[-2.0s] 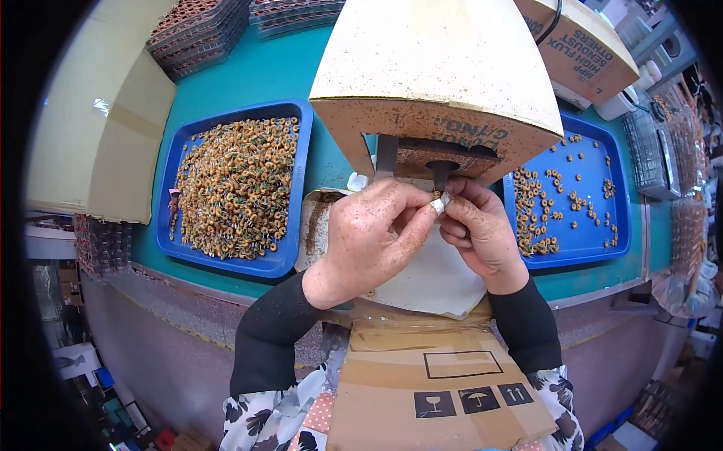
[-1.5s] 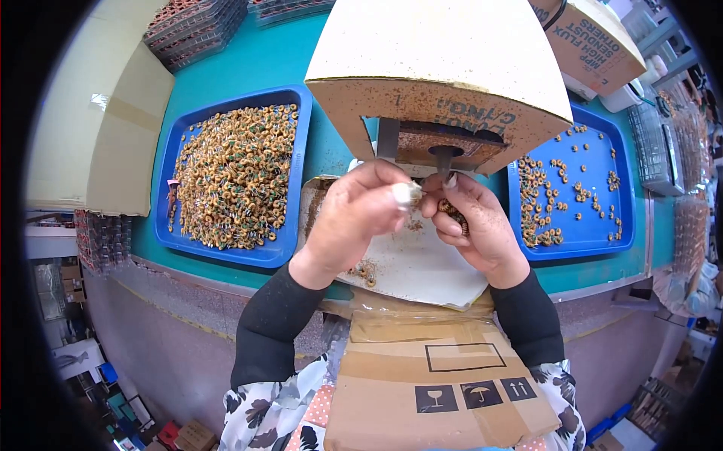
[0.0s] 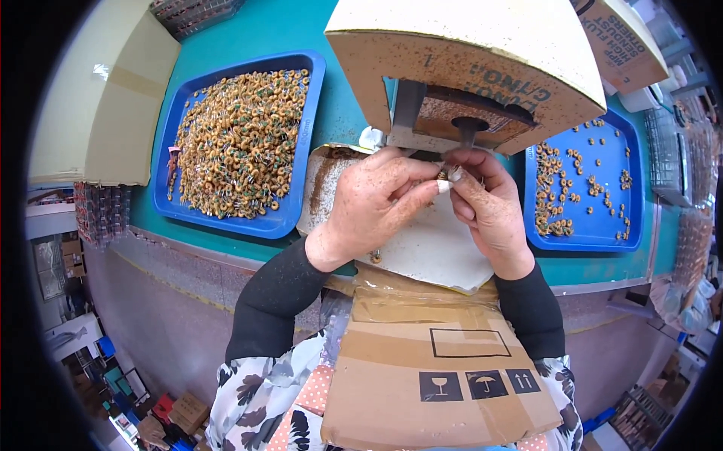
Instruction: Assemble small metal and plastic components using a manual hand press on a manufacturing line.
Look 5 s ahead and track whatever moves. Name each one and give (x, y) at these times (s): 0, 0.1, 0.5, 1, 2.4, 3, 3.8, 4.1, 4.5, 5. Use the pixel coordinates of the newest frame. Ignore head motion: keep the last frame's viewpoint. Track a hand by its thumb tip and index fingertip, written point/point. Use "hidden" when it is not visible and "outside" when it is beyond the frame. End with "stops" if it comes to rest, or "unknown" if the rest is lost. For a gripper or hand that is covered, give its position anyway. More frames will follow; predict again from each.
small wire-wound ring coil: (443, 175) (442, 172) (460, 172) (465, 167) (461, 157) (453, 169) hidden hidden hidden hidden
handful of ring coils: hidden hidden hidden hidden hidden hidden (455, 181) (459, 193) (464, 208) hidden
left hand: (434, 191)/(434, 173) (431, 188)/(431, 173) (448, 189)/(447, 176) (450, 184)/(455, 168) (449, 175)/(443, 167) (449, 182)/(436, 173) (446, 215)/(451, 194) (435, 192)/(433, 179) (430, 178)/(422, 164) (441, 193)/(441, 178)
right hand: (454, 174)/(449, 157) (452, 175)/(447, 160) (468, 170)/(460, 159) (474, 168)/(467, 159) (473, 165)/(468, 154) (466, 171)/(458, 160) (473, 151)/(434, 149) (461, 157)/(432, 164) (453, 171)/(438, 163) (463, 172)/(453, 161)

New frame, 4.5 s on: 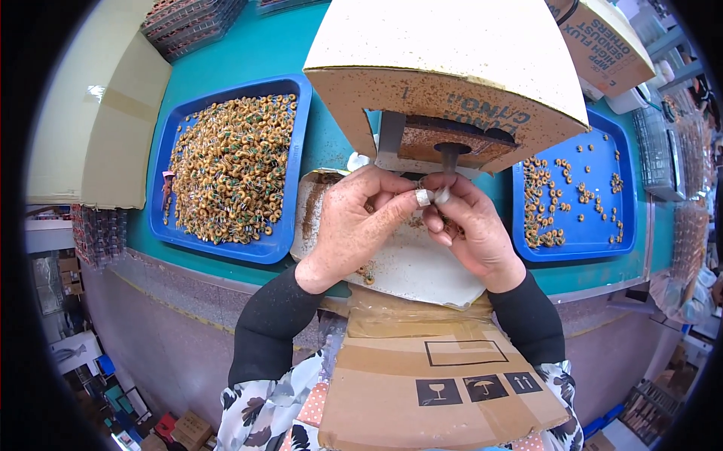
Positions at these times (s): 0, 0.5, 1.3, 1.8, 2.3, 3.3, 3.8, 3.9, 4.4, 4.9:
small wire-wound ring coil: (430, 195) (440, 197) (450, 182) (446, 190) (445, 184) hidden hidden hidden hidden hidden
small wire-wound ring coil: hidden hidden hidden hidden hidden hidden hidden (436, 205) (436, 191) (447, 190)
handful of ring coils: (452, 228) hidden hidden hidden hidden (459, 212) (450, 218) (453, 218) hidden hidden
left hand: (417, 201)/(409, 187) (428, 216)/(427, 201) (435, 202)/(435, 191) (433, 210)/(433, 198) (434, 202)/(430, 193) (405, 186)/(412, 184) (430, 222)/(428, 204) (428, 217)/(422, 201) (424, 210)/(424, 190) (436, 210)/(437, 196)
right hand: (439, 192)/(424, 185) (449, 193)/(439, 182) (460, 182)/(452, 174) (454, 187)/(446, 179) (455, 183)/(450, 174) (457, 176)/(429, 179) (452, 175)/(422, 179) (450, 180)/(421, 183) (447, 193)/(436, 174) (456, 189)/(449, 178)

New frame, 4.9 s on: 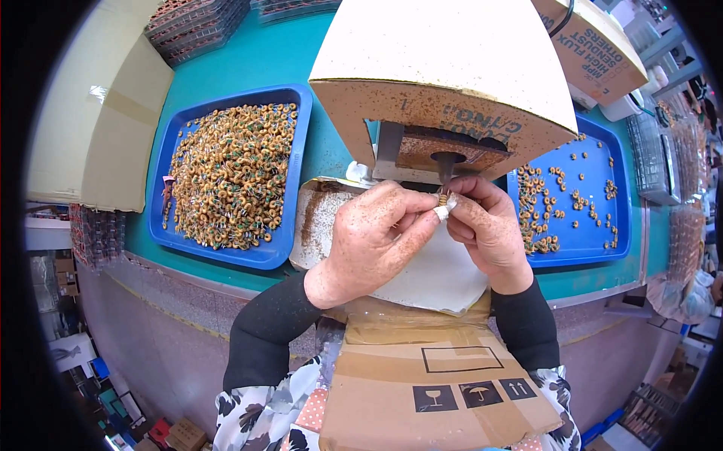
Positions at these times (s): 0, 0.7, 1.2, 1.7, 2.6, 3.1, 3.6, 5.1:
left hand: (432, 218)/(433, 204) (436, 206)/(436, 195) (431, 214)/(431, 203) (431, 207)/(428, 201) (401, 193)/(416, 193) (433, 240)/(433, 232) (405, 211)/(401, 202) (429, 214)/(429, 207)
right hand: (451, 198)/(445, 187) (454, 192)/(449, 182) (449, 197)/(446, 186) (452, 192)/(447, 182) (460, 175)/(426, 175) (436, 184)/(407, 191) (426, 195)/(417, 181) (446, 197)/(444, 188)

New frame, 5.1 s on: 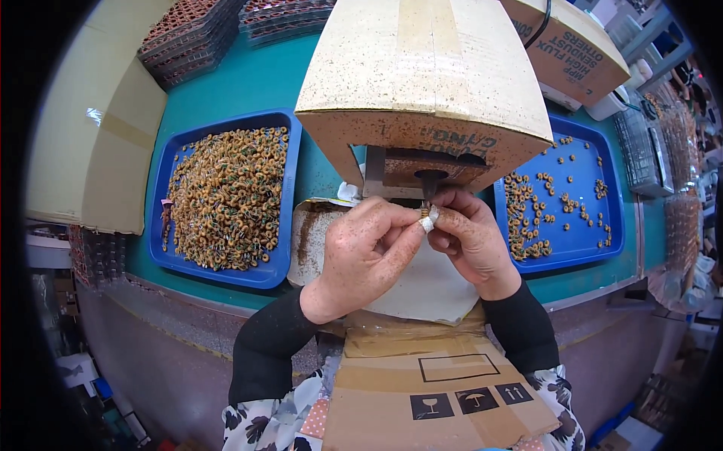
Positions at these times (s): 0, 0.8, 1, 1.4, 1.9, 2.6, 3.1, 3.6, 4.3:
small wire-wound ring coil: hidden hidden hidden hidden hidden (418, 215) (431, 212) (431, 204) (427, 206)
left hand: (418, 229)/(416, 222) (419, 223)/(414, 217) (421, 230)/(409, 223) (370, 205)/(393, 207) (410, 242)/(411, 223) (408, 232)/(405, 218) (422, 231)/(422, 219) (420, 221)/(419, 214) (416, 224)/(415, 217)
right hand: (433, 211)/(431, 203) (437, 208)/(432, 199) (434, 211)/(429, 204) (443, 199)/(418, 197) (449, 191)/(407, 193) (428, 214)/(421, 204) (440, 209)/(434, 201) stops

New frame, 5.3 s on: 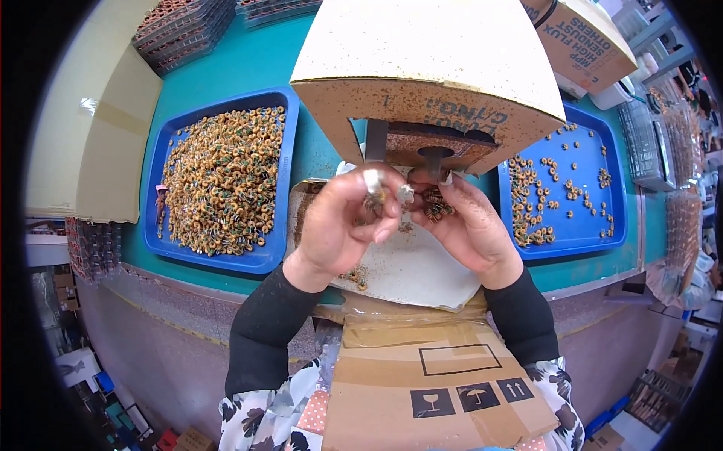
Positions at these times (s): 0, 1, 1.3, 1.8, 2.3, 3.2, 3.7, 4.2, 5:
small wire-wound ring coil: hidden (419, 202) (424, 193) (433, 192) (433, 186) (431, 183) (428, 196) hidden hidden
handful of ring coils: (374, 202) (369, 202) (378, 213) (390, 218) (387, 213) (385, 210) (383, 214) (376, 210) (375, 216)
left hand: (382, 192)/(399, 188) (411, 192)/(408, 196) (415, 211)/(409, 197) (424, 209)/(423, 199) (422, 204)/(420, 197) (421, 202)/(415, 198) (423, 210)/(412, 205) (410, 205)/(412, 199) (411, 206)/(410, 189)
right hand: (445, 183)/(421, 174) (430, 203)/(421, 183) (436, 196)/(429, 180) (444, 189)/(438, 181) (445, 185)/(440, 178) (440, 186)/(436, 178) (438, 192)/(434, 183) (455, 173)/(418, 168) (435, 191)/(426, 183)

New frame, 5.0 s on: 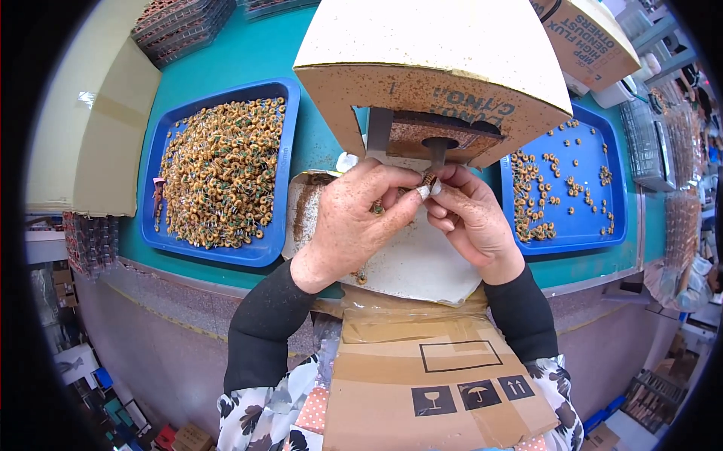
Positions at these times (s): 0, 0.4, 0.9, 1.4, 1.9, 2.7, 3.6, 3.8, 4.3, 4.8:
handful of ring coils: (377, 207) (386, 215) (390, 211) (388, 214) (385, 211) (385, 208) (394, 216) (396, 217) (379, 208) (390, 219)
left hand: (414, 197)/(414, 181) (424, 203)/(423, 189) (426, 199)/(425, 188) (426, 202)/(423, 193) (423, 197)/(420, 190) (428, 202)/(415, 193) (441, 228)/(444, 213) (429, 215)/(427, 198) (415, 202)/(413, 186) (429, 204)/(428, 191)
right hand: (439, 183)/(429, 175) (447, 183)/(440, 175) (449, 180)/(443, 171) (447, 184)/(442, 177) (445, 180)/(440, 171) (441, 182)/(437, 175) (446, 166)/(406, 166) (446, 181)/(423, 179) (440, 188)/(435, 170) (448, 182)/(440, 174)

